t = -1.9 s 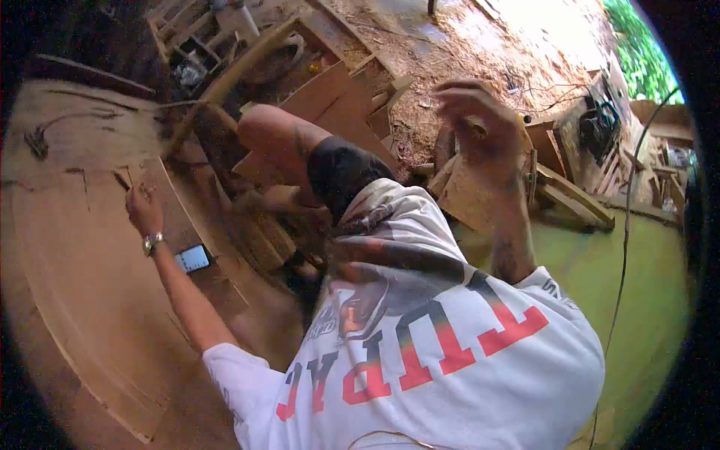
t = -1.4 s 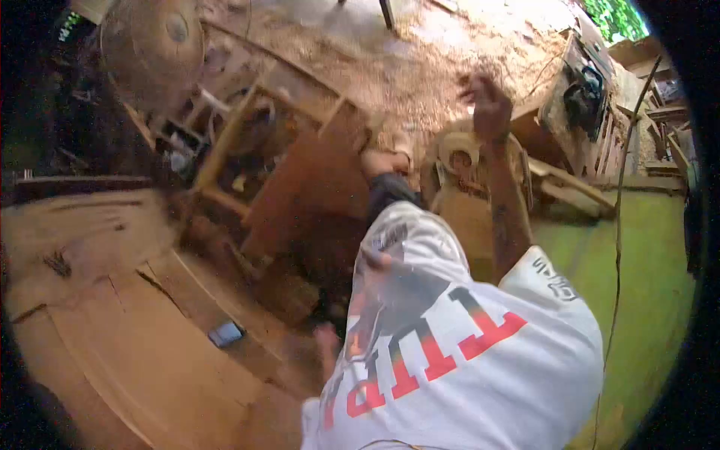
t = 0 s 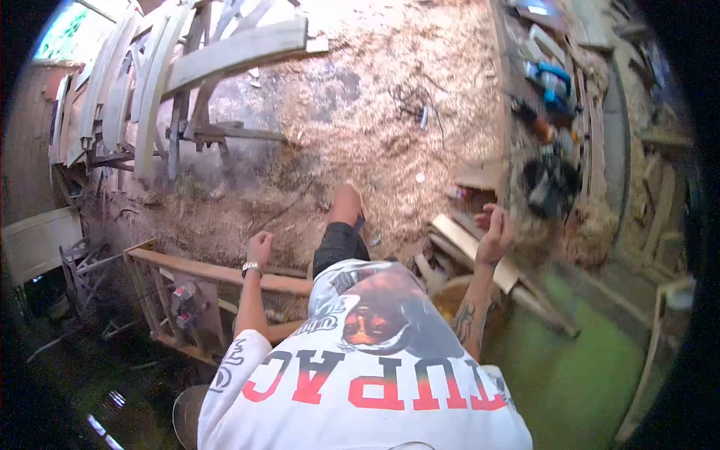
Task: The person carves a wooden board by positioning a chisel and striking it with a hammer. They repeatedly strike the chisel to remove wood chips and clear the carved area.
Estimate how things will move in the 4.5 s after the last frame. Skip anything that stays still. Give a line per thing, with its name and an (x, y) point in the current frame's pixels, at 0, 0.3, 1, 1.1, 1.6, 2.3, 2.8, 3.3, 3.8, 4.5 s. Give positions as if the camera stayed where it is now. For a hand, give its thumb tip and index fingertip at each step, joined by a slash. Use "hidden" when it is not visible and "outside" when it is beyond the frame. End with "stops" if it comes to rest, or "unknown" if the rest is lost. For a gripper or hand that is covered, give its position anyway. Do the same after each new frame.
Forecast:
claw hammer with dark wooden handle: hidden outside outside outside outside outside outside (234, 15) (240, 10) (227, 11)
left hand: (273, 236)/(275, 238) (281, 136)/(283, 140) (238, 52)/(237, 67) (240, 61)/(236, 75) (245, 65)/(244, 79) (178, 23)/(171, 20) (176, 15)/(168, 12) outside outside outside
right hand: (499, 207)/(487, 206) (443, 168)/(447, 173) outside outside outside outside outside (216, 5)/(225, 9) (223, 1)/(228, 6) (208, 5)/(217, 6)

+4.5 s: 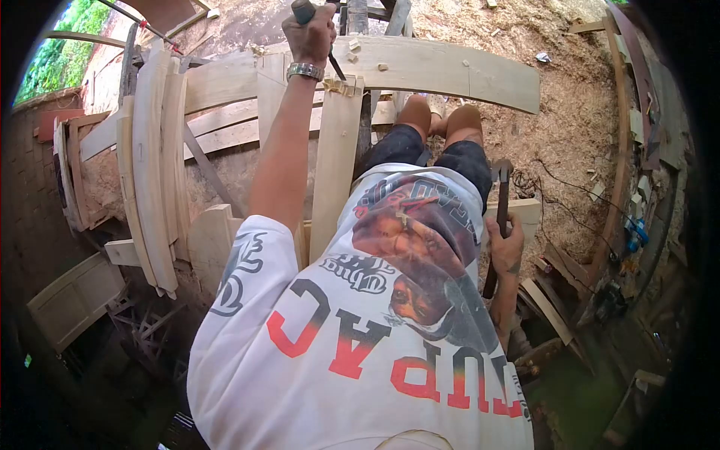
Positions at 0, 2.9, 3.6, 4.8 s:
claw hammer with dark wooden handle: (502, 223) hidden (505, 180) (517, 201)
chisel with teal and black handle: (321, 43) hidden (331, 35) (317, 10)

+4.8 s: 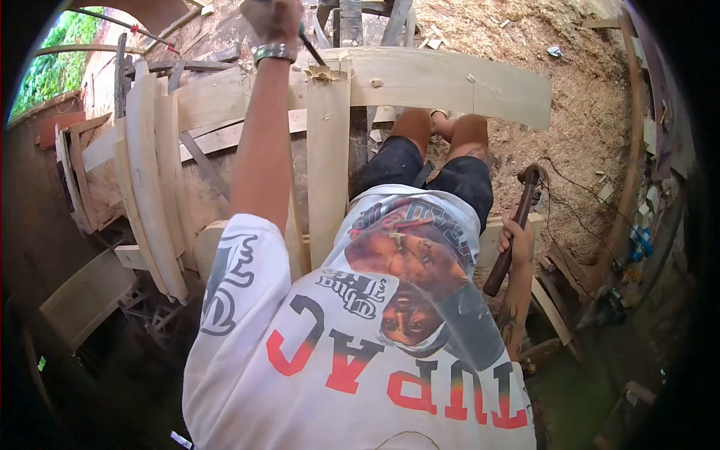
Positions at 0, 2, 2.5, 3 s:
claw hammer with dark wooden handle: (516, 225) hidden hidden (470, 48)
chisel with teal and black handle: (295, 30) hidden hidden (326, 52)

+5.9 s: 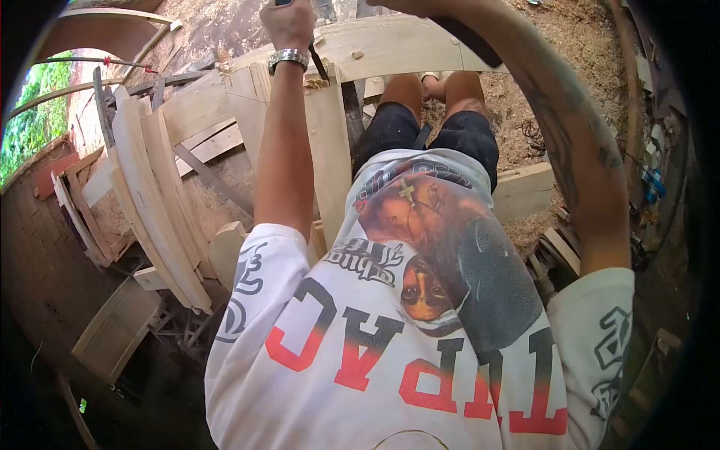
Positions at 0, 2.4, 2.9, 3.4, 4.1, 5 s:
claw hammer with dark wooden handle: (439, 18) (413, 28) (454, 20) (502, 17) (519, 158) (542, 157)
chisel with teal and black handle: (306, 39) (306, 42) (301, 57) (297, 74) (307, 197) (264, 32)
left hand: outside/(300, 4) outside unknown

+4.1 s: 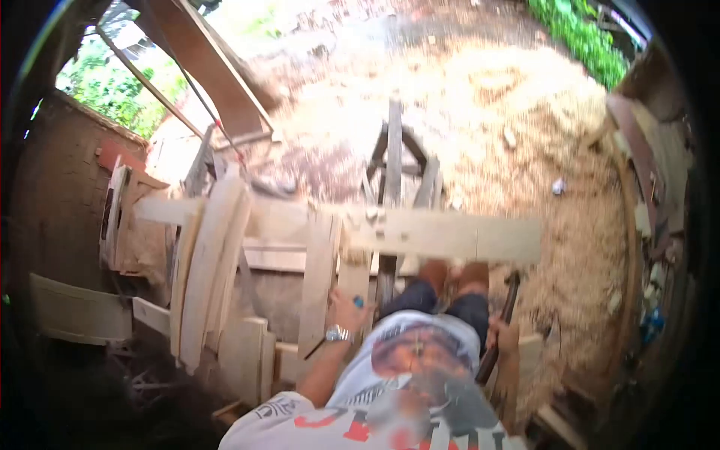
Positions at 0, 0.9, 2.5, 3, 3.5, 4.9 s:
claw hammer with dark wooden handle: (502, 324) (518, 320) hidden (482, 220) hidden (445, 255)
chisel with teal and black handle: (338, 324) (364, 206) (378, 213) (384, 211) (384, 214) (370, 246)
left hand: (367, 304)/(335, 287) (369, 168)/(368, 181) (389, 168)/(387, 177) (398, 170)/(397, 173) (398, 178)/(392, 189) (382, 227)/(379, 236)
right hand: (491, 319)/(496, 321) (507, 316)/(512, 316) (424, 195)/(423, 190) (420, 190)/(422, 184) (432, 207)/(430, 203) (446, 281)/(455, 268)

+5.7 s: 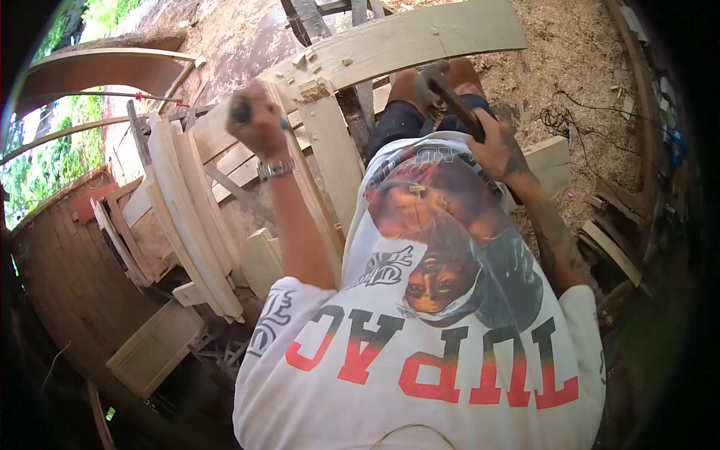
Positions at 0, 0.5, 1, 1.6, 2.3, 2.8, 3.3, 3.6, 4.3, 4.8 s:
claw hammer with dark wooden handle: (467, 118) (513, 151) (515, 148) (423, 36) (254, 15) (429, 84) (492, 119) (449, 79) (346, 56) (466, 104)
chisel with teal and black handle: (270, 120) (317, 170) (274, 65) (284, 73) (277, 76) (286, 62) (279, 68) (287, 71) (298, 69) (272, 77)
left hand: (254, 86)/(268, 104) (347, 129)/(311, 131) (251, 33)/(262, 46) (273, 42)/(278, 56) (283, 56)/(275, 59) (277, 30)/(286, 41) (251, 41)/(255, 61) (266, 44)/(268, 63) (271, 48)/(274, 49) (247, 49)/(252, 67)
right hand: (470, 134)/(473, 117) (501, 158)/(507, 148) (502, 154)/(510, 145) (414, 62)/(431, 46) (287, 53)/(293, 25) (433, 98)/(437, 80) (485, 130)/(493, 114) (444, 92)/(447, 75) (378, 69)/(372, 58) (462, 111)/(467, 99)

